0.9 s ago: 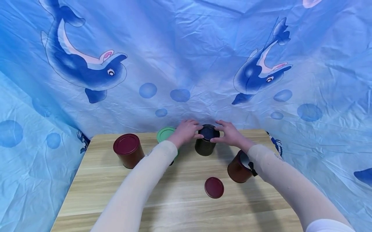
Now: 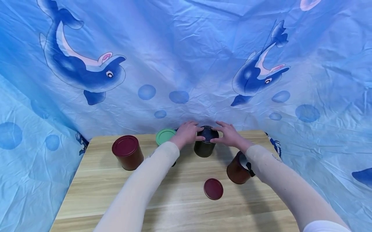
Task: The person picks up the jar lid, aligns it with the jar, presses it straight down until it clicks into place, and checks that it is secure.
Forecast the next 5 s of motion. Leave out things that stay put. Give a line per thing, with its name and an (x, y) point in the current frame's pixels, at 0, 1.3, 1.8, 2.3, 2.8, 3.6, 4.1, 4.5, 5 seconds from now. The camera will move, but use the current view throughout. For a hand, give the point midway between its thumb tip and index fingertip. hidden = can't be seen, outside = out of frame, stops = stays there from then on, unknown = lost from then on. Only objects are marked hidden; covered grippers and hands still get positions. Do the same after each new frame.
left hand: (202, 134) (203, 132) (207, 140) (208, 164) (204, 179) (208, 188) (209, 189) unknown
right hand: (209, 135) (210, 132) (211, 136) (215, 155) (214, 173) (214, 194) (216, 199) stops

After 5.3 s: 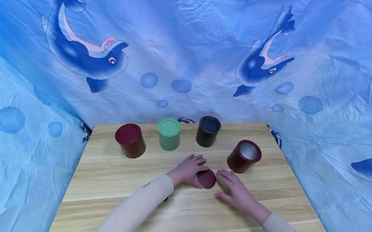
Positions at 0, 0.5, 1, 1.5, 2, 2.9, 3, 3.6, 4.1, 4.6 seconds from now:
dark red round lid: (206, 179) (199, 180) (197, 181) (198, 181) (197, 181) (197, 181) (197, 181) (197, 180) (198, 176) (201, 167)
left hand: (203, 180) (195, 182) (192, 181) (192, 181) (191, 181) (190, 182) (190, 181) (190, 181) (190, 178) (192, 168)
right hand: (213, 186) (205, 184) (201, 184) (201, 184) (198, 183) (198, 184) (198, 184) (197, 183) (199, 180) (202, 170)

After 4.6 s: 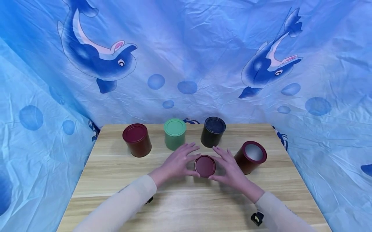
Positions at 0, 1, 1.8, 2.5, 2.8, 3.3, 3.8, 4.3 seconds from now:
dark red round lid: (205, 166) (219, 154) (238, 153) (250, 152) (251, 152) stops
left hand: (197, 168) (211, 154) (231, 153) (244, 152) (246, 152) stops
right hand: (206, 169) (221, 157) (241, 156) (254, 156) (256, 156) (258, 155) stops

